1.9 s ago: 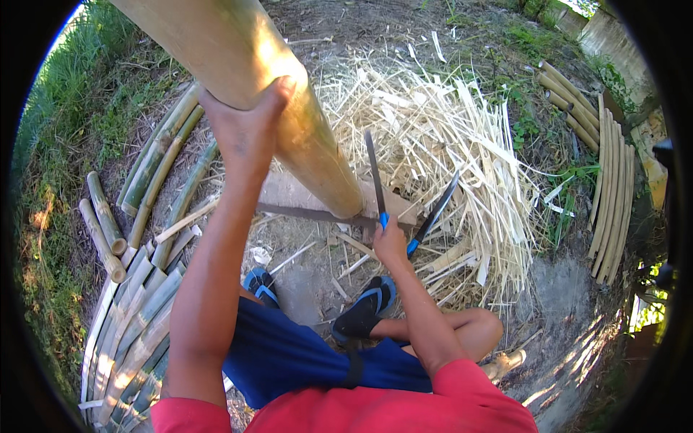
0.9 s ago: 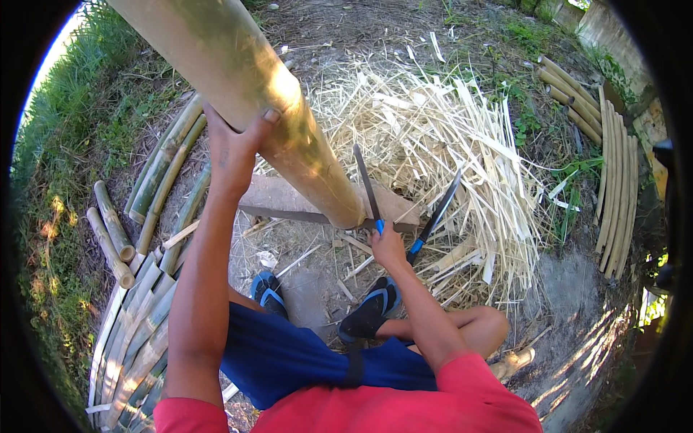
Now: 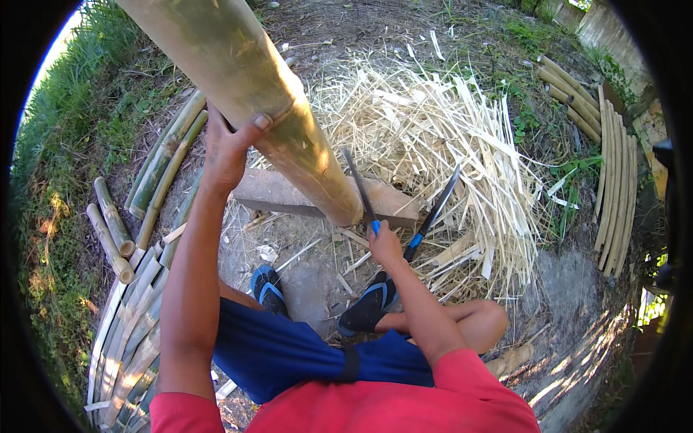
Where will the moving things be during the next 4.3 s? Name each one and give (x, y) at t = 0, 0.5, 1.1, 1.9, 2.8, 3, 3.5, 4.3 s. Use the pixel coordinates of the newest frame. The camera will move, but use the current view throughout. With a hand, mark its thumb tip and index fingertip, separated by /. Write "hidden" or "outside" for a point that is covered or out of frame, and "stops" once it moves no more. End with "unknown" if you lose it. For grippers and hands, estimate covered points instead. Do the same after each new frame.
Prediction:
thick bamboo pole: (263, 105) (249, 119) (285, 108) (274, 109) (279, 130) (276, 136) (278, 128) (253, 112)
machete with blue handle: (364, 197) (376, 186) (371, 183) (370, 175) (348, 165) (369, 177) (365, 186) (421, 212)
left hand: (264, 119)/(235, 82) (258, 125)/(226, 99) (303, 108)/(256, 85) (313, 126)/(247, 84) (307, 154)/(244, 118) (296, 159)/(242, 123) (304, 144)/(241, 110) (260, 118)/(222, 92)
right hand: (372, 231)/(382, 228) (378, 230)/(387, 225) (378, 220)/(388, 213) (371, 226)/(382, 211) (352, 218)/(363, 204) (362, 212)/(373, 202) (365, 221)/(376, 214) (407, 245)/(415, 245)

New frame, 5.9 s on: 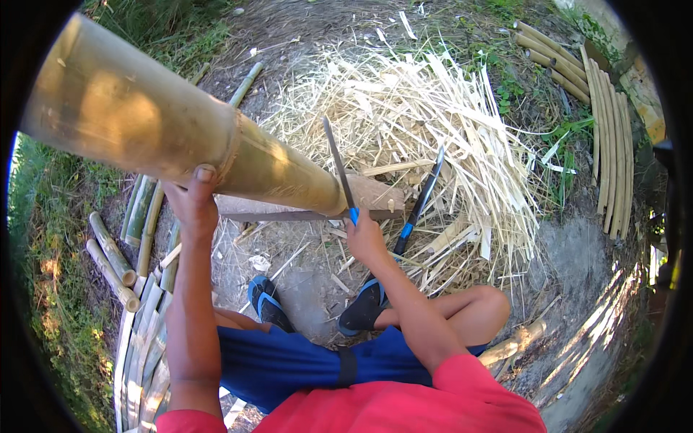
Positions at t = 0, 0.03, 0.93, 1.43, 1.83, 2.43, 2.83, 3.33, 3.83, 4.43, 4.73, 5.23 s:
thick bamboo pole: (222, 146) (221, 147) (229, 150) (188, 145) (197, 149) (205, 165) (194, 173) (192, 184) (167, 181) (198, 164) (198, 167) (205, 175)
machete with blue handle: (343, 182) (337, 176) (337, 180) (366, 204) (353, 204) (321, 187) (296, 202) (280, 191) (356, 206) (274, 179) (327, 179) (308, 183)
left hand: (206, 164)/(171, 137) (205, 167)/(174, 135) (195, 187)/(196, 144) (180, 149)/(143, 148) (200, 152)/(149, 139) (202, 168)/(143, 158) (172, 191)/(149, 166) (167, 209)/(162, 186) (163, 187)/(137, 180) (197, 173)/(166, 161) (193, 186)/(168, 166) (191, 203)/(172, 177)
right hand: (347, 222)/(358, 213) (345, 223)/(355, 212) (357, 221)/(363, 210) (363, 243)/(373, 243) (357, 245)/(367, 235) (340, 234)/(346, 226) (324, 241)/(331, 228) (326, 240)/(331, 225) (360, 244)/(368, 242) (322, 234)/(329, 216) (343, 223)/(348, 212) (337, 231)/(342, 216)

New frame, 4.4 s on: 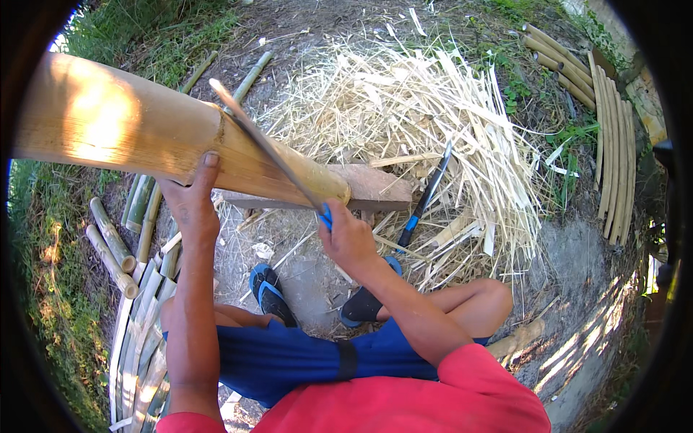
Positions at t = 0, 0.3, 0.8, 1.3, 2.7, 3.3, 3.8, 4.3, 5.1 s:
thick bamboo pole: (211, 146) (210, 149) (216, 159) (218, 167) (233, 121) (245, 109) (249, 108) (231, 121) (198, 142)
machete with blue handle: (284, 168) (336, 171) (318, 173) (307, 171) (379, 106) (350, 149) (360, 187) (352, 171) (368, 186)
left hand: (211, 154)/(177, 142) (206, 167)/(178, 148) (201, 186)/(180, 160) (211, 201)/(193, 169) (232, 142)/(202, 118) (251, 128)/(208, 105) (257, 127)/(212, 106) (225, 142)/(209, 113) (195, 163)/(206, 138)
right hand: (331, 225)/(338, 207) (351, 215)/(357, 204) (345, 223)/(350, 208) (346, 226)/(349, 213) (381, 188)/(393, 171) (366, 196)/(377, 185) (371, 212)/(380, 204) (366, 206)/(377, 197) (373, 221)/(381, 221)

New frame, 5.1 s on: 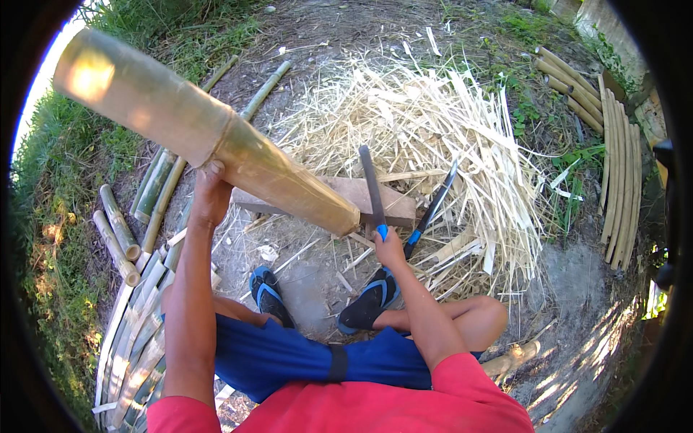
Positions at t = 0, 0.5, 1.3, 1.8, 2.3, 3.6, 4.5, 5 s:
thick bamboo pole: (219, 141) (205, 171) (137, 187) (114, 222) (103, 245) (100, 255) (91, 259) (88, 256)
machete with blue handle: (375, 198) (318, 203) (176, 185) (219, 231) (152, 230) (182, 236) (211, 227) (211, 227)
left hand: (215, 160)/(226, 138) (174, 175)/(211, 154) (128, 226)/(96, 200) (86, 244)/(74, 231) (80, 278)/(67, 264) (93, 275)/(78, 269) (84, 268)/(69, 273) (80, 257)/(65, 277)
right hand: (377, 232)/(385, 233) (317, 231)/(327, 226) (165, 214)/(183, 184) (222, 244)/(236, 243) (179, 266)/(193, 264) (186, 254)/(196, 258) (216, 244)/(225, 256) (211, 241)/(223, 252)

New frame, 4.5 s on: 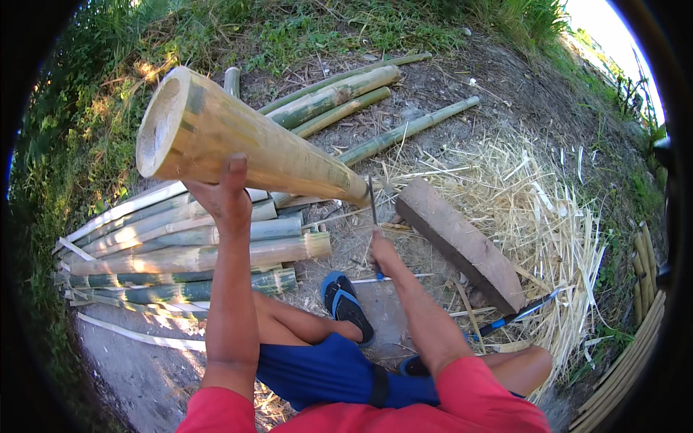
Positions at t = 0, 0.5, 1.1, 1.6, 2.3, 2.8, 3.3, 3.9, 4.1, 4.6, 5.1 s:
thick bamboo pole: (254, 152) (253, 145) (256, 147) (273, 140) (290, 153) (294, 155) (279, 152) (273, 148) (270, 152) (279, 158) (286, 155)
machete with blue handle: (374, 208) (367, 205) (344, 200) (362, 217) (394, 223) (390, 217) (380, 207) (353, 202) (383, 224) (339, 196) (337, 189)
left hand: (240, 157)/(184, 135) (247, 137)/(172, 135) (237, 126)/(168, 139) (276, 140)/(208, 109) (270, 156)/(209, 132) (285, 149)/(199, 135) (270, 141)/(188, 131) (248, 119)/(184, 129) (239, 126)/(178, 132) (248, 177)/(209, 135) (268, 165)/(205, 130)
right hand: (371, 228)/(365, 242) (363, 219)/(359, 234) (356, 231)/(358, 239) (364, 255)/(362, 261) (389, 248)/(378, 264) (387, 236)/(379, 253) (378, 227)/(373, 239) (356, 237)/(358, 244) (376, 249)/(368, 265) (358, 260)/(357, 261) (353, 261)/(356, 267)

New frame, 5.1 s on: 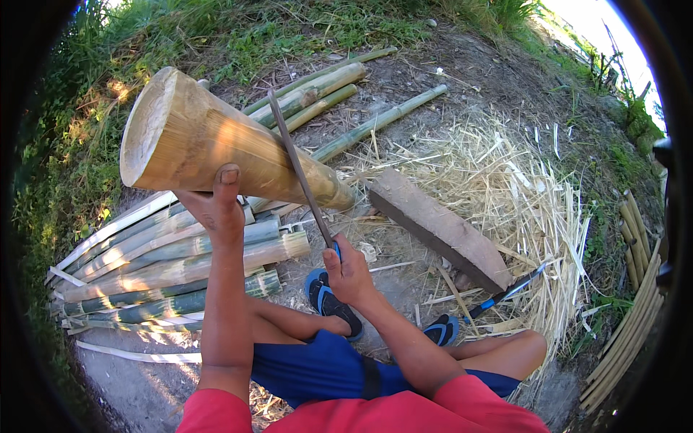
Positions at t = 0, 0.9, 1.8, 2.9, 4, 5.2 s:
thick bamboo pole: (247, 155) (228, 166) (247, 167) (261, 167) (247, 160) (237, 172)
machete with blue handle: (305, 186) (332, 206) (362, 228) (355, 210) (349, 211) (330, 218)
left hand: (229, 165)/(174, 140) (196, 161)/(145, 154) (188, 179)/(180, 147) (245, 187)/(214, 152) (256, 163)/(184, 155) (217, 197)/(187, 160)
right hand: (328, 253)/(332, 260) (337, 236)/(344, 244) (367, 252)/(366, 270) (360, 242)/(357, 257) (353, 246)/(354, 257) (338, 250)/(341, 259)

